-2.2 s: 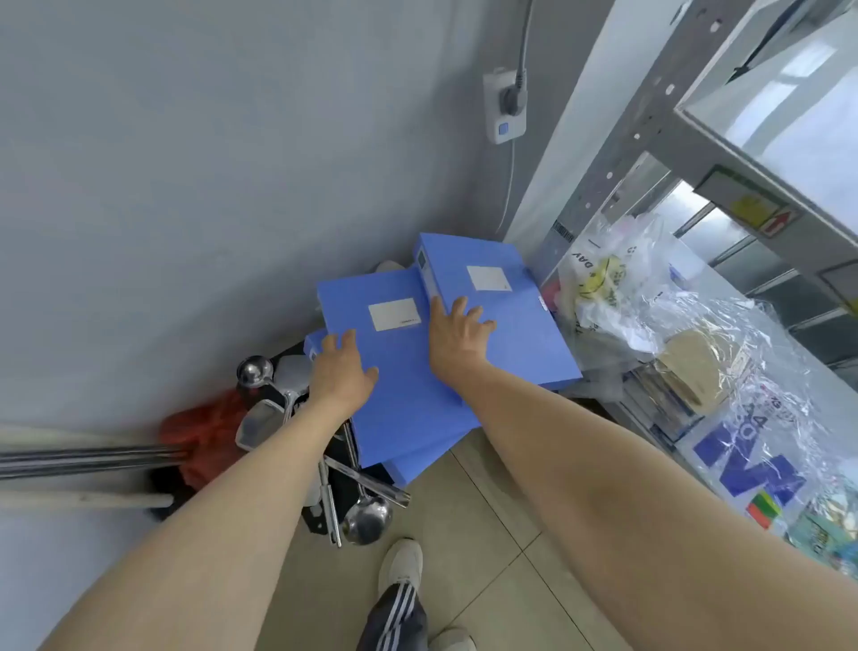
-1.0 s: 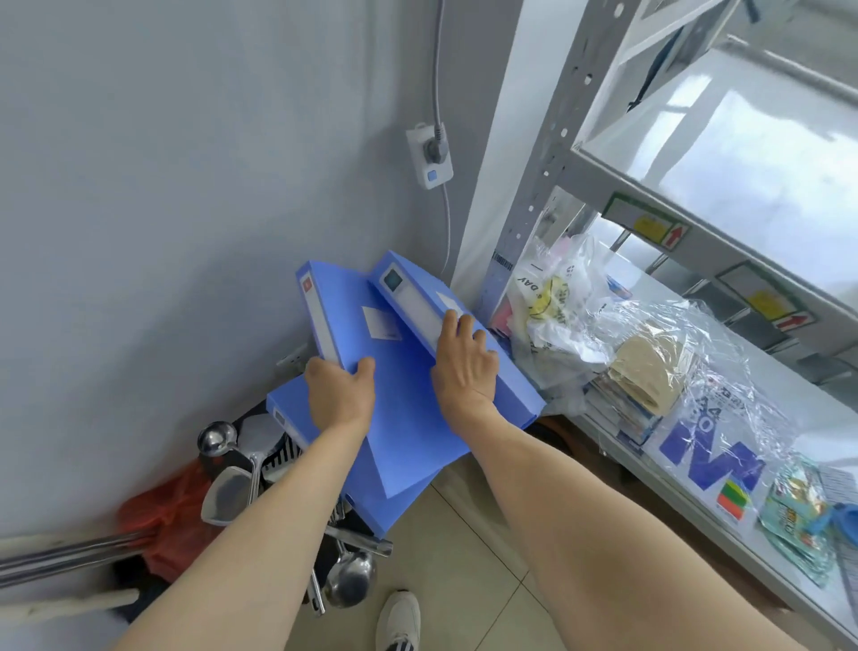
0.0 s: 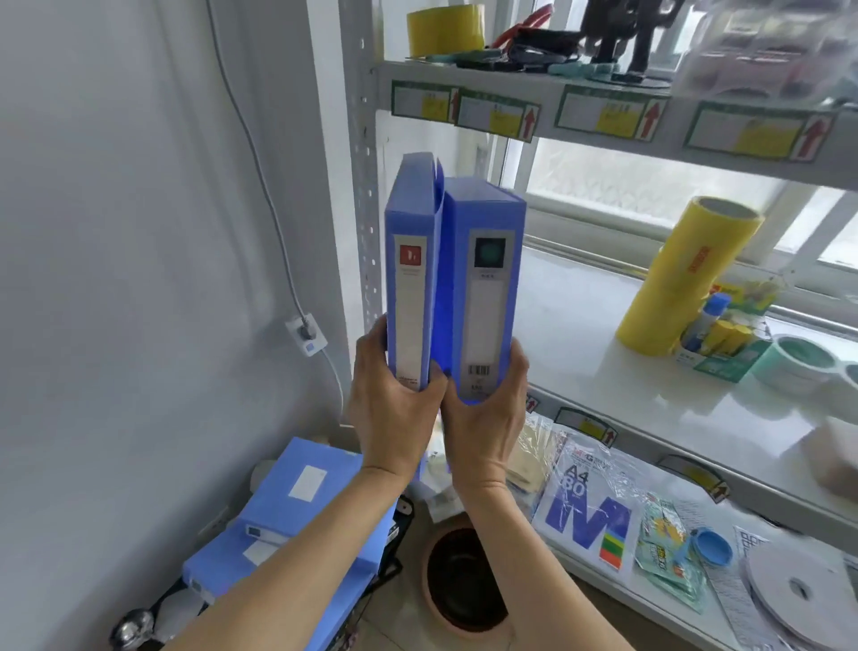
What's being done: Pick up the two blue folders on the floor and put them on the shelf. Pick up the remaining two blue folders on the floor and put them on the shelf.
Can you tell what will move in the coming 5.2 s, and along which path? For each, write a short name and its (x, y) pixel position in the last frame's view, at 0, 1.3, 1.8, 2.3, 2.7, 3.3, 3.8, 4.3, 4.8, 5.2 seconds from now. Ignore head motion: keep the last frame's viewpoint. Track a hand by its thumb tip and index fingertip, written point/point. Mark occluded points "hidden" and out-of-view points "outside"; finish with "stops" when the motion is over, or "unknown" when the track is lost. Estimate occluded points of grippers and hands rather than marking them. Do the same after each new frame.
thin blue folder with red logo: (414, 295) (454, 212) (443, 212) (457, 204) stops
blue folder with green logo: (480, 302) (489, 220) (480, 222) (498, 209) stops
blue folder with green logo: (255, 577) (255, 577) (255, 577) (255, 577) (255, 577) (255, 577) (205, 582) (204, 582) (197, 534) (240, 475)
blue folder with green logo: (319, 499) (319, 499) (319, 499) (319, 499) (319, 499) (319, 499) (333, 497) (335, 496) (324, 477) (348, 438)
left hand: (436, 363)/(401, 324) (472, 255)/(452, 234) (461, 285)/(442, 251) (415, 294)/(400, 276) (289, 476)/(288, 472) (264, 609)/(239, 627) (274, 597)/(250, 613) (280, 591)/(263, 601) (283, 527)/(254, 535) (307, 490)/(270, 487)
right hand: (438, 363)/(502, 334) (462, 276)/(510, 265) (459, 295)/(514, 283) (453, 329)/(479, 321) (346, 479)/(357, 454) (313, 555)/(294, 512) (334, 551)/(309, 505) (345, 549)/(323, 500) (318, 505)/(329, 465) (334, 481)/(370, 437)

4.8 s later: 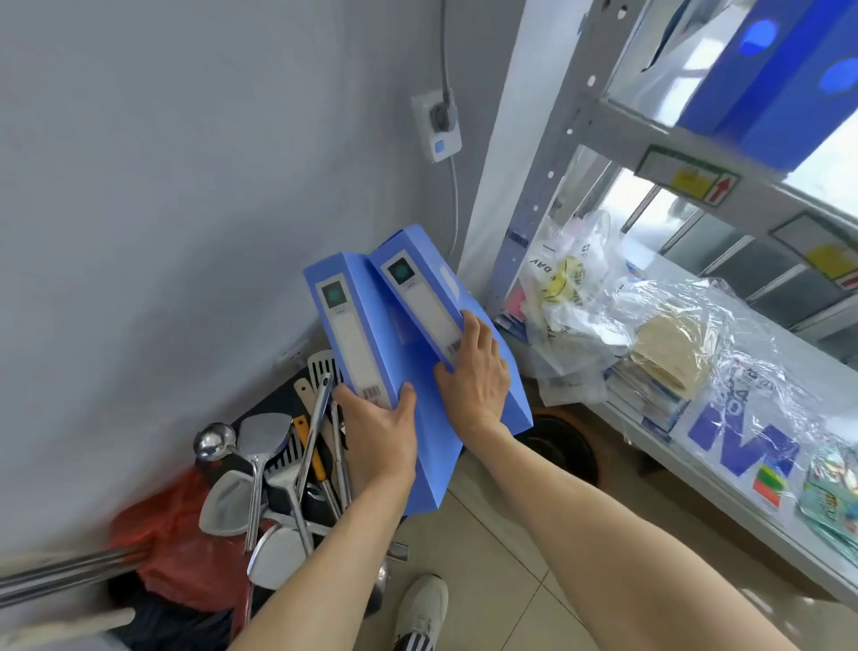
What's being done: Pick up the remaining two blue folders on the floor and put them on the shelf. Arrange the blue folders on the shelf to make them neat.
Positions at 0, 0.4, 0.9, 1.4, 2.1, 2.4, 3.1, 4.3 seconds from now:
thin blue folder with red logo: (744, 60) (744, 60) (744, 60) (744, 60) (744, 60) (744, 60) (744, 60) outside
blue folder with green logo: (811, 81) (811, 81) (811, 81) (811, 81) (811, 81) (811, 81) (811, 81) (817, 18)
blue folder with green logo: (379, 376) (442, 291) outside outside outside outside outside outside
blue folder with green logo: (449, 329) (527, 279) outside outside outside outside outside outside
left hand: (406, 380)/(367, 382) (518, 338)/(439, 321) outside unknown
right hand: (443, 363)/(463, 315) (533, 333)/(620, 272) outside unknown

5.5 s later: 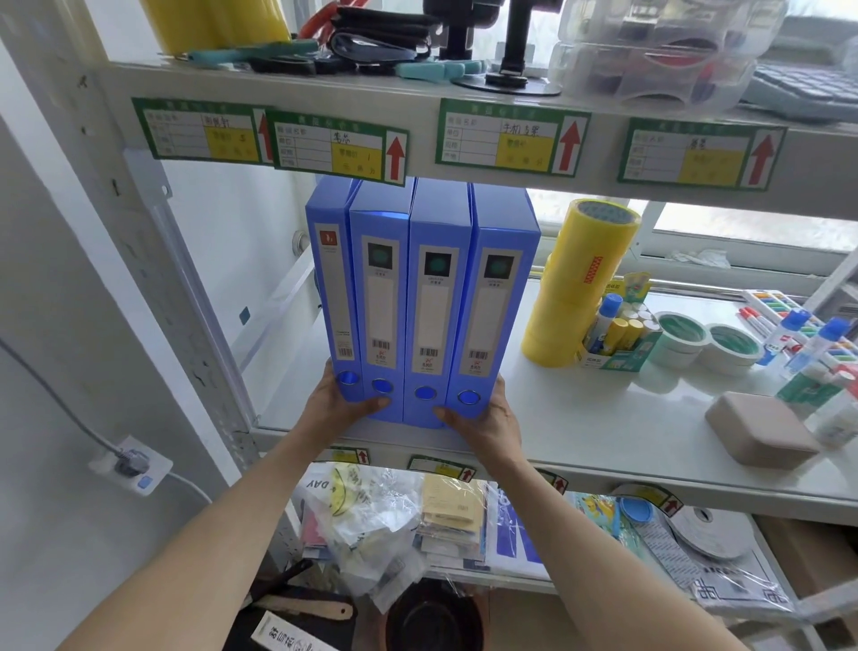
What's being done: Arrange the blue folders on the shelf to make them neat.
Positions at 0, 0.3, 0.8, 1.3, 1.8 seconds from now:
left hand: (390, 400)/(361, 357) (390, 400)/(359, 357) (379, 381)/(322, 314) (384, 338)/(326, 275) (377, 343)/(305, 297)
right hand: (436, 409)/(473, 371) (439, 411)/(474, 369) (446, 398)/(511, 343) (449, 366)/(513, 304) (479, 356)/(539, 307)

